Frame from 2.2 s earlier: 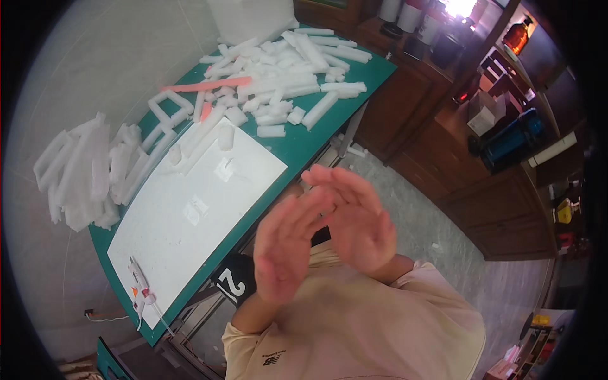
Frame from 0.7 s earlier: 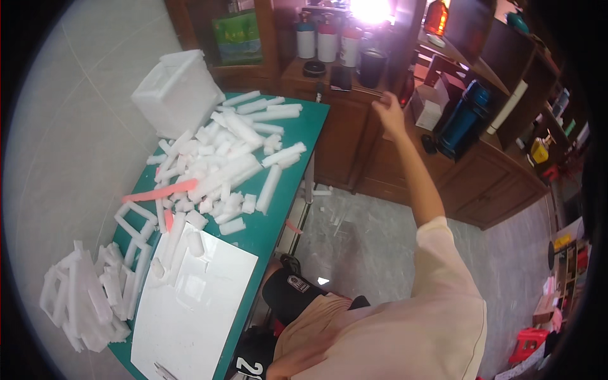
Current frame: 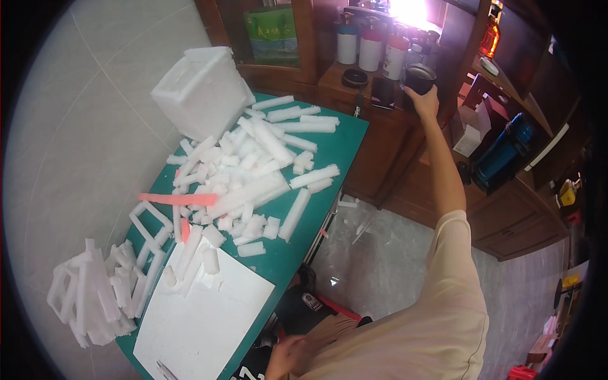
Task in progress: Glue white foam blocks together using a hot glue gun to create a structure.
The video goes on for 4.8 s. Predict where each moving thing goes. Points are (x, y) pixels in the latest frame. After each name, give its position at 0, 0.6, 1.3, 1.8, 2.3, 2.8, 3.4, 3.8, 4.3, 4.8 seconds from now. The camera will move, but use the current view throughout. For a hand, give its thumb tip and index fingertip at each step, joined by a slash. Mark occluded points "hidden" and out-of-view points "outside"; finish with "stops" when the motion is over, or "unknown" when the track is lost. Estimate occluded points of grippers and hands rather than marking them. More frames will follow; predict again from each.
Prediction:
black tumbler cup: (418, 83) (424, 248) outside outside outside outside outside outside (342, 261) (406, 181)
left hand: (304, 343)/(307, 338) (295, 333)/(297, 329) (291, 338)/(294, 334) (293, 336)/(296, 332) (291, 336)/(294, 332) (291, 338)/(293, 333) (290, 341)/(291, 335) (286, 343)/(288, 337) stops
right hand: (404, 88)/(431, 85) (378, 268)/(410, 184) outside/(375, 377) outside unknown

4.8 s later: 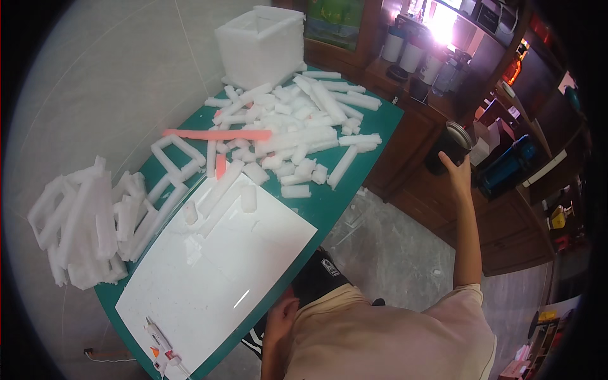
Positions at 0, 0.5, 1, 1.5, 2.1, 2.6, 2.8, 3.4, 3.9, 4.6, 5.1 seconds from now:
black tumbler cup: (448, 148) (450, 145) (458, 120) (453, 93) (458, 89) (455, 91) (458, 90) (455, 99) stops
pair of long white foam strips: (323, 100) (323, 100) (323, 100) (323, 100) (323, 100) (323, 100) (323, 100) (323, 100) (323, 100) (317, 89) (319, 67)
left hand: (295, 305)/(297, 300) (295, 305)/(296, 300) (295, 305)/(296, 301) (291, 307)/(291, 303) (302, 312)/(300, 306) (308, 313)/(305, 309) (307, 314)/(303, 309) (297, 320)/(295, 315) (291, 320)/(289, 314) stops
right hand: (441, 154)/(455, 140) (445, 149)/(459, 140) (449, 123)/(465, 119) (443, 95)/(464, 99) (446, 91)/(465, 98) (443, 89)/(464, 99) (445, 91)/(464, 101) (443, 109)/(449, 110) (332, 107)/(338, 92) (323, 102)/(327, 87) (323, 85)/(328, 74)

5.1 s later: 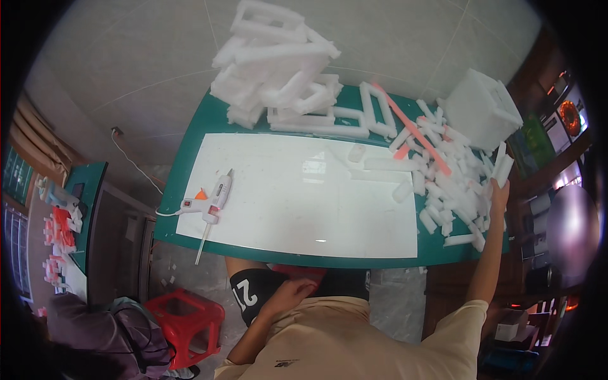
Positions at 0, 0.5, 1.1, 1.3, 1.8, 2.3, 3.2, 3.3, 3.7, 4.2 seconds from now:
pair of long white foam strips: (502, 166) (399, 186) (319, 238) (320, 238) (342, 246) (358, 247) (340, 271) (338, 272) (315, 265) (342, 269)
left hand: (312, 288)/(315, 283) (308, 288)/(316, 278) (314, 262)/(308, 236) (317, 263)/(311, 235) (326, 274)/(326, 243) (334, 274)/(340, 244) (331, 265)/(335, 233) (330, 268)/(335, 237) (299, 254)/(291, 220) (310, 270)/(305, 229)
right hand: (491, 179)/(498, 175) (384, 208)/(404, 189) (328, 257)/(326, 234) (326, 259)/(327, 238) (336, 258)/(333, 240) (347, 259)/(340, 244) (331, 291)/(328, 274) (329, 292)/(326, 276) (329, 296)/(323, 267) (363, 282)/(351, 266)

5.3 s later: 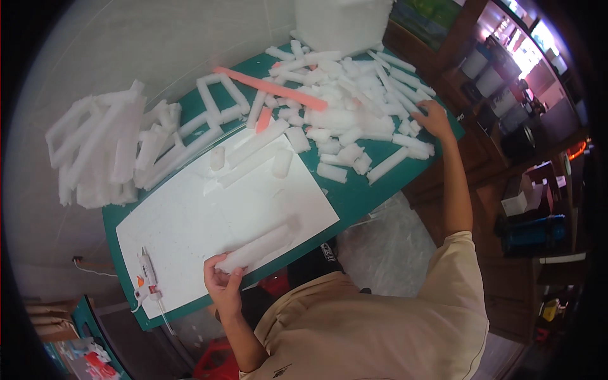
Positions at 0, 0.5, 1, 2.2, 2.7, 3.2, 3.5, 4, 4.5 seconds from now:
pair of long white foam strips: (258, 249) (260, 251) (259, 252) (299, 246) (358, 178) (349, 187) stops
white foam strip: hidden (406, 82) (420, 103) (431, 111) (430, 187) (345, 210) (322, 214) (314, 210) (315, 216)
white foam strip: (413, 143) (413, 143) (413, 143) (413, 143) (413, 143) (413, 143) (409, 142) (418, 130) (406, 129)
left hand: (239, 269)/(220, 255) (243, 271)/(228, 259) (243, 271)/(228, 258) (286, 265)/(269, 251) (347, 197)/(335, 180) (343, 218)/(327, 183) (316, 216)/(296, 182) (309, 211)/(292, 177) (312, 216)/(297, 178)
right hand: (415, 113)/(420, 101) (414, 99)/(418, 88) (418, 86)/(421, 79) (455, 129)/(450, 122) (445, 204)/(441, 196) (398, 196)/(392, 183) (414, 143)/(409, 130) (411, 126)/(407, 118) (429, 104)/(422, 98)

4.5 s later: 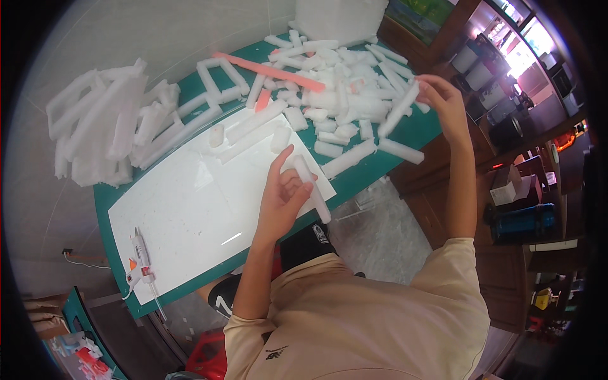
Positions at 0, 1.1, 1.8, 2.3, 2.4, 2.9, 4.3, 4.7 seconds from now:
white foam strip: (313, 189) (284, 222) (221, 225) (227, 230) (234, 227) (215, 234) (217, 234) (222, 232)
white foam strip: (399, 108) (290, 207) (258, 206) (172, 192) stops
short white foam piece: (328, 149) (328, 149) (328, 149) (328, 149) (328, 149) (328, 149) (315, 144) (296, 171)
left hand: (310, 187)/(295, 151) (285, 233)/(276, 199) (214, 242)/(204, 227) (197, 236)/(189, 218) (217, 242)/(211, 224) (208, 250)/(194, 232) (210, 252)/(198, 238) (217, 251)/(203, 237)
right hand: (419, 88)/(413, 82) (296, 208)/(285, 190) (265, 218)/(252, 198) (349, 150)/(348, 134) (352, 137)/(351, 123) (383, 117)/(394, 101) (319, 151)/(316, 137) (300, 169)/(295, 150)

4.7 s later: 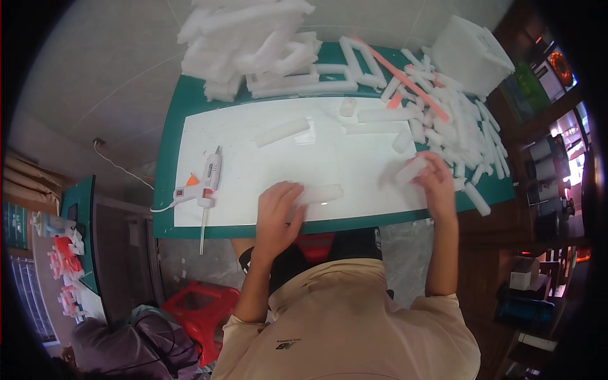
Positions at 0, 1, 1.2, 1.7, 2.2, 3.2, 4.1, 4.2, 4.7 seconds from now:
short white foam piece: (410, 171) (355, 220) (358, 224) (360, 231) (362, 229) (360, 239) (318, 236) (314, 235) (282, 217)
left hand: (298, 210)/(296, 190) (341, 230)/(341, 222) (344, 231)/(345, 224) (347, 235)/(346, 229) (348, 232)/(347, 226) (353, 246)/(358, 234) (314, 240)/(317, 231) (310, 240)/(313, 230) (280, 224)/(279, 214)
right hand: (414, 171)/(414, 154) (372, 221)/(369, 210) (377, 225)/(372, 220) (377, 231)/(373, 227) (377, 239)/(377, 227) (377, 234)/(373, 226) (372, 247)/(369, 237) (382, 251)/(379, 246) (388, 310)/(386, 301)

